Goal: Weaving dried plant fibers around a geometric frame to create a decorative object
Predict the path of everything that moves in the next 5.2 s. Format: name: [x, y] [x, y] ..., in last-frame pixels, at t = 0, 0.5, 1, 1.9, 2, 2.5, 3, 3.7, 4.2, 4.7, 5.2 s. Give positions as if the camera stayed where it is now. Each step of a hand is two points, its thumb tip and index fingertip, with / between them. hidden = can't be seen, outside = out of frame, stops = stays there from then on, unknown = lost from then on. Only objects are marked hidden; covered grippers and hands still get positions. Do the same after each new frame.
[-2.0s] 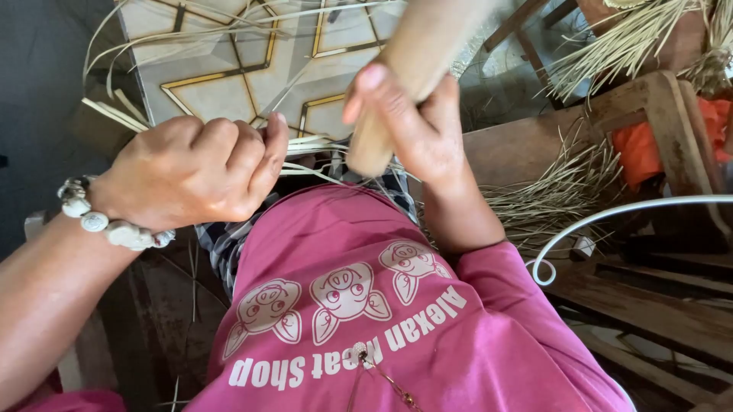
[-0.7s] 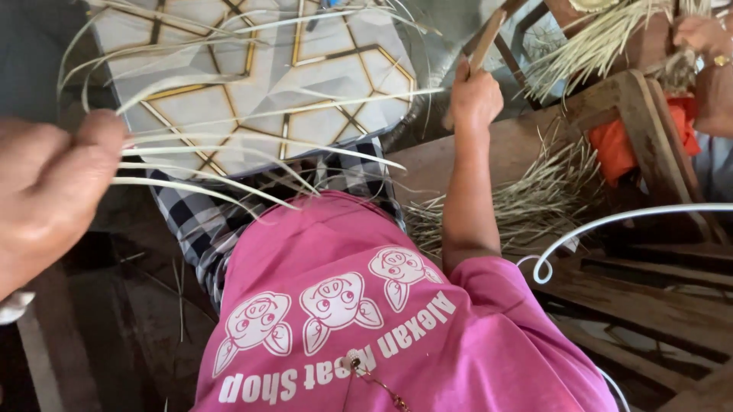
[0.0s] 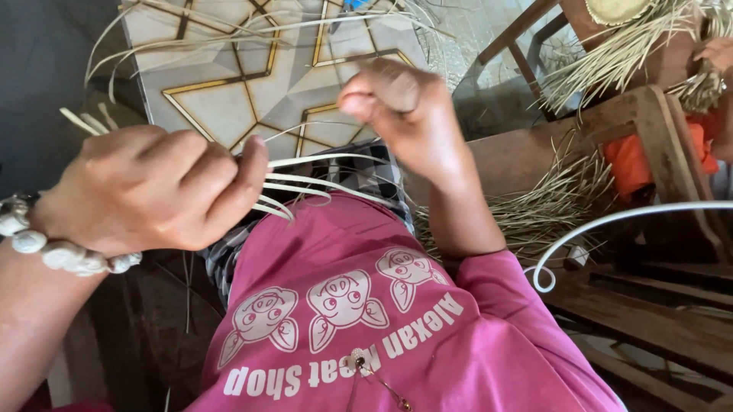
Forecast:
flat wooden scraper stick: [395, 89] [375, 128] [456, 73] [331, 93] [330, 81] [438, 42] [491, 64] [450, 54] [430, 92] [521, 59] [428, 83]
small bunch of dried fiber strips: [286, 181] [292, 175] [318, 181] [330, 187] [329, 183] [264, 224] [181, 260] [352, 214] [350, 205] [259, 225] [296, 196]
left hand: [240, 159]/[255, 148] [244, 143]/[262, 141] [277, 154]/[283, 149] [297, 159]/[290, 157] [294, 160]/[288, 156] [224, 211]/[209, 185] [122, 216]/[109, 228] [323, 194]/[332, 195] [328, 187]/[330, 180] [221, 208]/[207, 212] [261, 160]/[257, 165]
right hand: [338, 109]/[339, 101] [340, 125]/[349, 132] [464, 63]/[372, 88] [311, 123]/[339, 142] [310, 109]/[334, 127] [430, 31]/[417, 61] [483, 54]/[458, 81] [397, 57]/[385, 72] [373, 109]/[376, 111] [484, 51]/[475, 58] [390, 105]/[389, 108]

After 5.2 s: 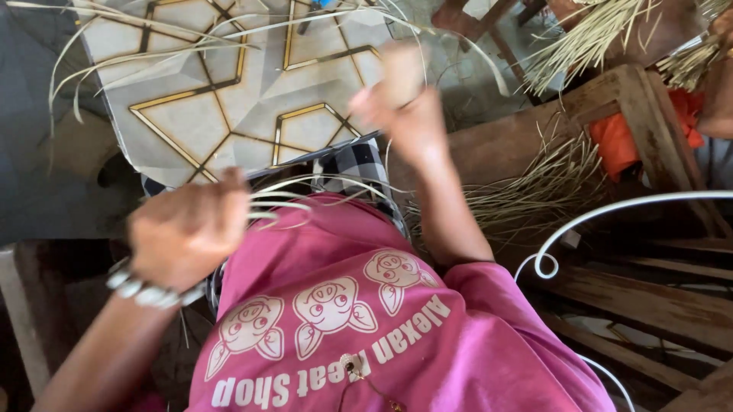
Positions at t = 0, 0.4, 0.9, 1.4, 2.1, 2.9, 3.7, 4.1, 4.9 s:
flat wooden scraper stick: [401, 78] [405, 42] [352, 99] [345, 132] [338, 203] [333, 138] [337, 198] [388, 121] [368, 140]
small bunch of dried fiber strips: [273, 204] [324, 224] [304, 208] [304, 184] [272, 179] [292, 190] [245, 159] [306, 193] [321, 207]
left hand: [233, 170]/[229, 174] [312, 233]/[294, 211] [305, 255]/[321, 161] [299, 144]/[294, 137] [256, 134]/[248, 127] [283, 152]/[273, 145] [193, 112]/[184, 113] [274, 160]/[272, 160] [300, 191]/[317, 175]
right hand: [364, 102]/[364, 106] [352, 61]/[346, 65] [308, 120]/[304, 124] [301, 154]/[304, 160] [308, 210]/[322, 209] [284, 161]/[293, 155] [319, 215]/[313, 214] [343, 158]/[348, 164] [324, 182]/[335, 187]

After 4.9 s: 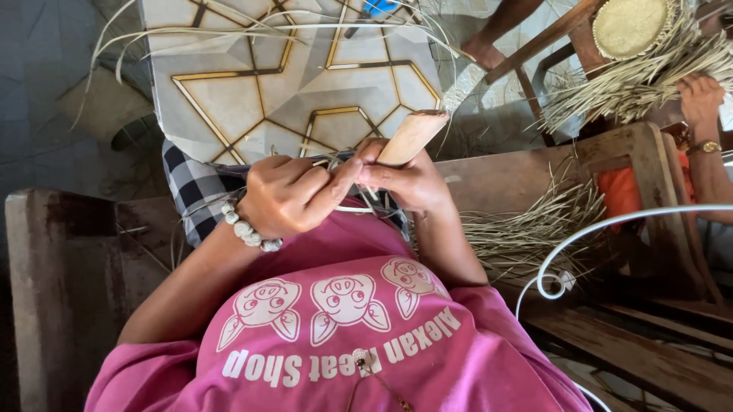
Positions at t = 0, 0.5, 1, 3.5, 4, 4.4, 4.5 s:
flat wooden scraper stick: [407, 142] [417, 176] [452, 174] [417, 197] [488, 246] [488, 242] [516, 229]
small bunch of dried fiber strips: [353, 197] [326, 175] [298, 142] [311, 177] [500, 232] hidden hidden
left hand: [341, 176]/[359, 164] [296, 138]/[320, 125] [196, 73]/[214, 71] unknown
right hand: [357, 174]/[365, 182] [369, 197]/[374, 206] [408, 195]/[404, 199] [425, 202]/[412, 196] [467, 233]/[462, 239] [472, 228]/[467, 231] [507, 211]/[498, 211]

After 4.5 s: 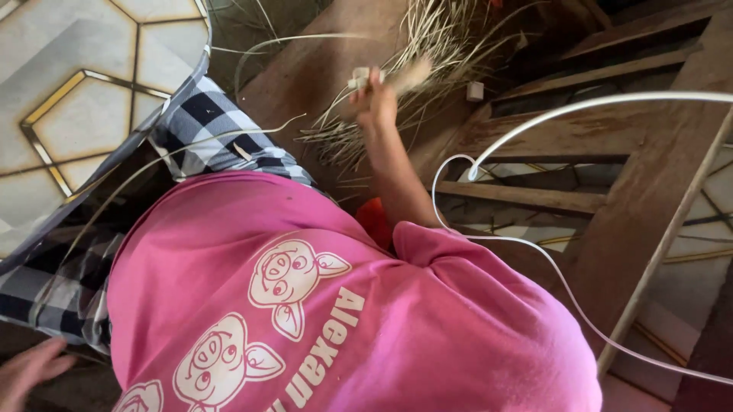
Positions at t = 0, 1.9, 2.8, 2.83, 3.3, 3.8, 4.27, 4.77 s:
flat wooden scraper stick: [395, 84] hidden outside outside [64, 76] [55, 73] [61, 75] outside
left hand: [55, 404]/[61, 339] outside outside outside outside outside outside outside
right hand: [376, 70]/[367, 75] [328, 139]/[334, 139] [126, 1]/outside [117, 13]/outside [108, 74]/[61, 48] [93, 63]/[45, 42] [93, 67]/[51, 44] outside

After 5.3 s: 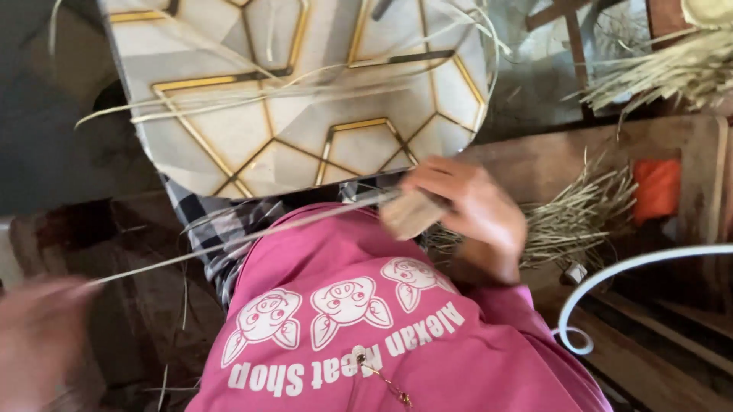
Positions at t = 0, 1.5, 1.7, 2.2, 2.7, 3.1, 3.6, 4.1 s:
flat wooden scraper stick: [412, 213] [453, 175] [546, 154] [362, 171] [399, 139] [444, 136] [467, 124] [469, 109]
long dried fiber strip: [275, 230] [289, 172] [313, 170] [344, 145] [354, 163] [362, 157] [417, 128] [397, 121]
left hand: [119, 281]/[115, 285] [110, 203]/[122, 209] [163, 186]/[184, 198] [255, 196]/[260, 198] [266, 219]/[271, 211] [200, 232]/[202, 226] [177, 265]/[200, 240] [359, 132]/[361, 132]
right hand: [426, 198]/[405, 190] [452, 150]/[444, 139] [515, 142]/[505, 116] [367, 160]/[351, 134] [360, 146]/[357, 147] [401, 132]/[399, 128] [426, 114]/[428, 111] [408, 104]/[407, 104]

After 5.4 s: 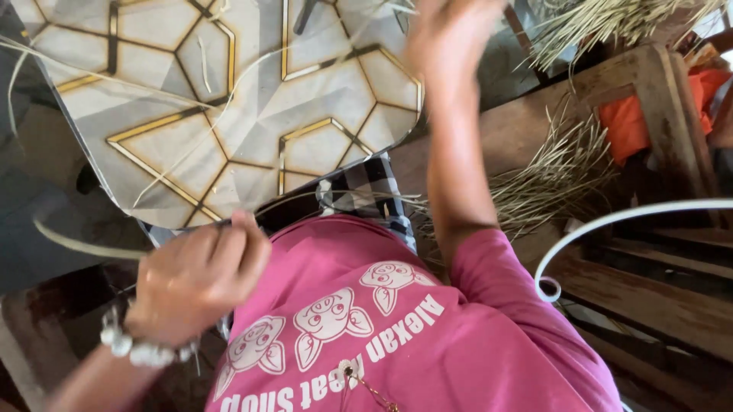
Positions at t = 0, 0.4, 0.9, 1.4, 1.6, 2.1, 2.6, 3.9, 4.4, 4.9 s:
flat wooden scraper stick: hidden [330, 33] [392, 20] [396, 39] [545, 17] [339, 110] [451, 34] [451, 11] [335, 82] [296, 129]
long dried fiber strip: [298, 160] [302, 146] [273, 139] [310, 103] [361, 77] [302, 135] [333, 154] [342, 83] [297, 149] [269, 169]
left hand: [247, 213]/[245, 222] [260, 239]/[257, 246] [168, 246]/[183, 227] [279, 151]/[287, 164] [239, 140]/[241, 157] [313, 130]/[310, 136] [270, 236]/[257, 220] [183, 199]/[164, 222] [295, 185]/[286, 203] [253, 182]/[249, 203]

